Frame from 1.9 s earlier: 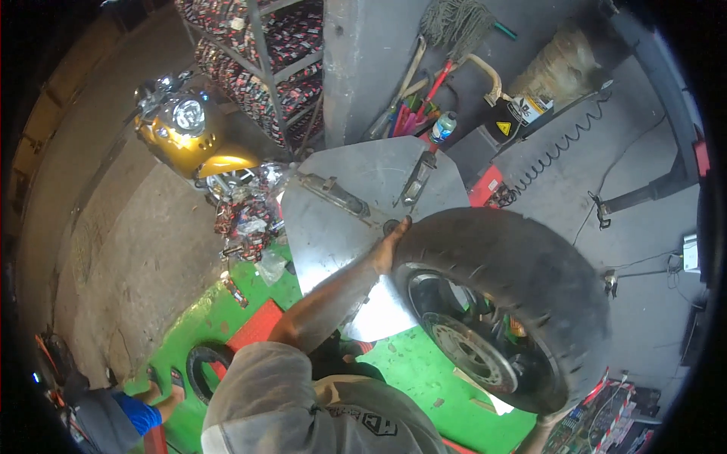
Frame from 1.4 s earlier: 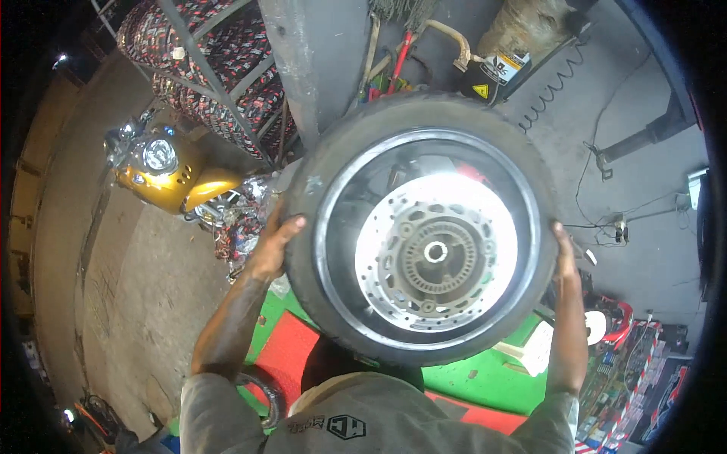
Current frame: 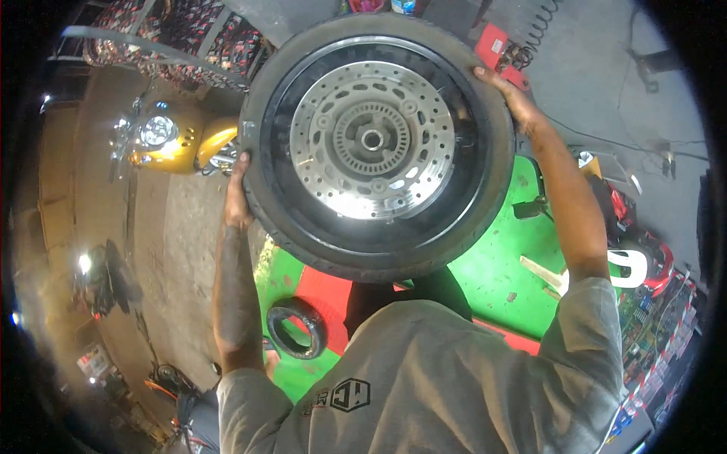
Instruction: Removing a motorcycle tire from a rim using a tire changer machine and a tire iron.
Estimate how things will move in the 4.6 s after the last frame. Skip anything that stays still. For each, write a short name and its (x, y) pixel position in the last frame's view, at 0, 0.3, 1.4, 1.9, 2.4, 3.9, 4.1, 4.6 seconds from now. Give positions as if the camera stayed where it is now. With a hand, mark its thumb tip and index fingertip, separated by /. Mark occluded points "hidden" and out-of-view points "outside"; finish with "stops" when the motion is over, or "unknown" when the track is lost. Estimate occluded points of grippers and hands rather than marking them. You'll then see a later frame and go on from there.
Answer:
motorcycle wheel with black tire and brake disc: (375, 148) (376, 150) (370, 176) (464, 170) (422, 214) (380, 167) (377, 200) outside
left hand: (241, 154)/(260, 152) (238, 155)/(253, 146) (209, 200)/(180, 184) unknown
right hand: (480, 69)/(467, 83) (500, 125)/(510, 94) (462, 198)/(467, 247) (483, 198)/(525, 227) (489, 175)/(505, 210) (536, 161)/(563, 175) (484, 204)/(519, 223) (634, 97)/(638, 58)

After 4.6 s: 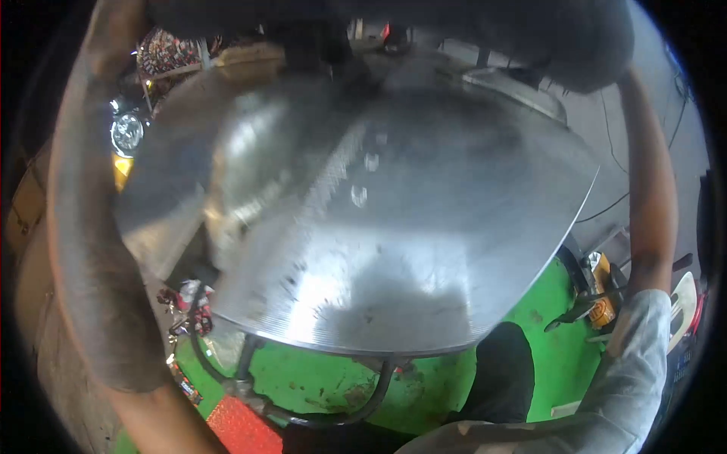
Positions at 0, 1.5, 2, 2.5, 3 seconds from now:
motorcycle wheel with black tire and brake disc: (420, 23) (365, 38) (362, 31) (357, 32) (358, 37)
right hand: (607, 28)/(590, 13) (495, 37)/(487, 79) (490, 24)/(482, 64) (494, 26)/(485, 66) (498, 24)/(492, 66)

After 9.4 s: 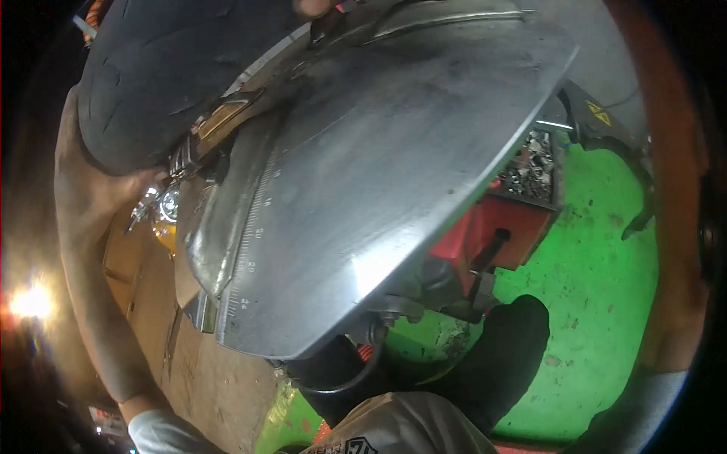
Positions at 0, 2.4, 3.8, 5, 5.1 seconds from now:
motorcycle wheel with black tire and brake disc: (182, 68) (174, 107) (309, 81) (375, 128) (385, 146)
left hand: (170, 165)/(112, 69) (168, 152)/(111, 89) (171, 253)/(145, 113) (278, 10)/(288, 33) outside/(324, 16)
right hand: (350, 27)/outside (317, 51)/outside outside outside outside

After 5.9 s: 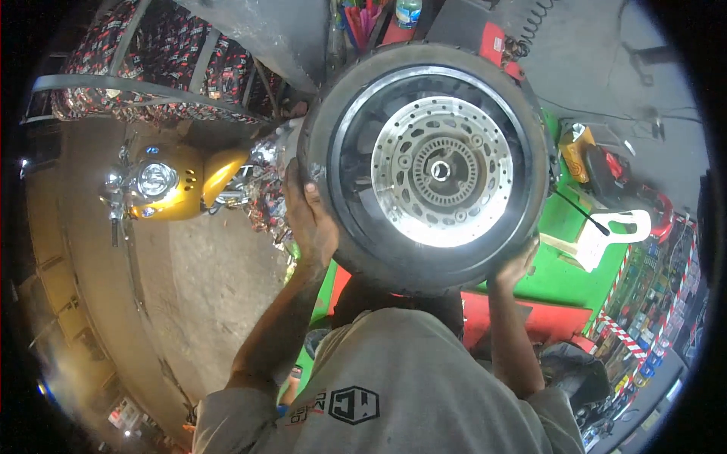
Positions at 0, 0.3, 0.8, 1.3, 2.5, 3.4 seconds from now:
motorcycle wheel with black tire and brake disc: (425, 170) (430, 179) (434, 185) (427, 167) (461, 180) (461, 180)
left hand: (313, 182)/(295, 163) (317, 183)/(300, 162) (294, 114)/(282, 110) (326, 100)/(313, 103) (375, 305)/(380, 296) (463, 347)/(456, 336)
right hand: (533, 238)/(530, 229) (531, 232)/(538, 220) (553, 151)/(558, 143) (446, 37)/(461, 45) (527, 249)/(520, 249) unknown

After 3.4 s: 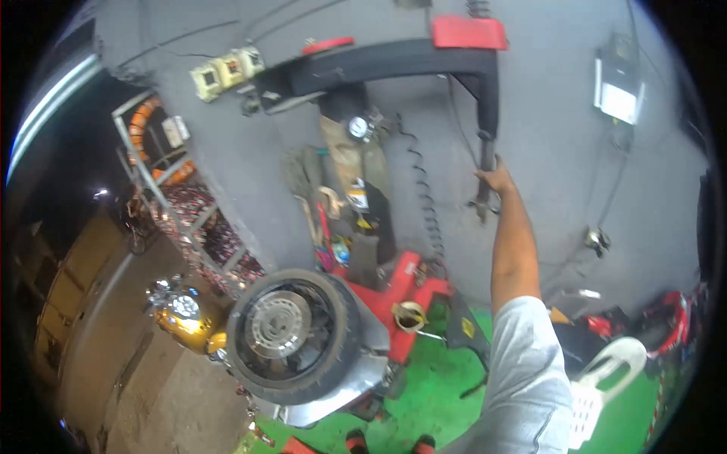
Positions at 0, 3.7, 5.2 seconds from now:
tire changer swing arm with mounting head: (483, 96) (274, 171) (286, 240)
left hand: outside outside (174, 310)/(176, 310)
right hand: (476, 169)/(497, 155) (88, 47)/(114, 2) (400, 272)/(417, 248)

